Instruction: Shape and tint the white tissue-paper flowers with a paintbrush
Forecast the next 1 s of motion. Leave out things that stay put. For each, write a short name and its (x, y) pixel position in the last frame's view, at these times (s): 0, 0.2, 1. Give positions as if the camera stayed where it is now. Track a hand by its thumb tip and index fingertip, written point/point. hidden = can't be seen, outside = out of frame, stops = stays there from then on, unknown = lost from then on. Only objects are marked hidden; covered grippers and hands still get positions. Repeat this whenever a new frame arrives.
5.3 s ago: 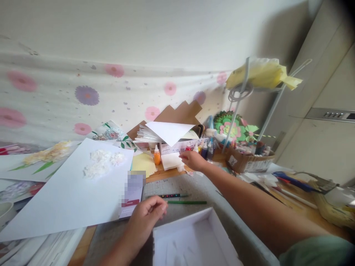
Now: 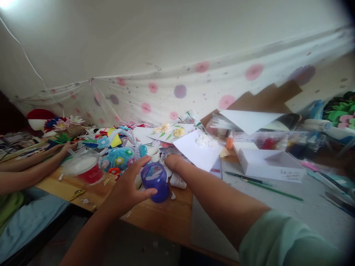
left hand: (155, 187)/(151, 159) (134, 181)/(131, 171) (285, 191)/(278, 182)
right hand: (165, 167)/(165, 162) (163, 167)/(163, 163) (297, 196)/(286, 206)

